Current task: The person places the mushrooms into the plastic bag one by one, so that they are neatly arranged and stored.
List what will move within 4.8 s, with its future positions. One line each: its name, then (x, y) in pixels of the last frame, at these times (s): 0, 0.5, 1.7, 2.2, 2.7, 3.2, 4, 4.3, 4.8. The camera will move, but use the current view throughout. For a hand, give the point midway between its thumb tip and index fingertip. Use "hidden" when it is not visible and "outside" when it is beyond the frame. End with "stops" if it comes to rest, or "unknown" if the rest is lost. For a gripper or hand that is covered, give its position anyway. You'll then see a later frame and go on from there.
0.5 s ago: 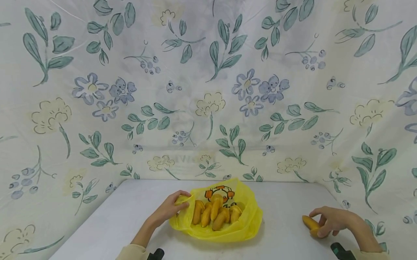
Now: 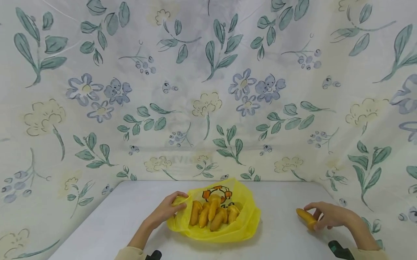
yellow-orange oblong mushroom: (307, 218) (299, 212) (270, 191) (263, 190) (256, 190) (245, 193) (236, 197) (232, 199) (229, 204)
right hand: (296, 217) (288, 211) (259, 192) (252, 192) (244, 192) (235, 194) (226, 199) (222, 200) (218, 204)

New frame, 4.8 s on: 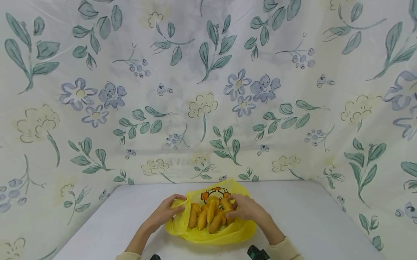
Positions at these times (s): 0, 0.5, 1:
yellow-orange oblong mushroom: (227, 206) (226, 210) (222, 215)

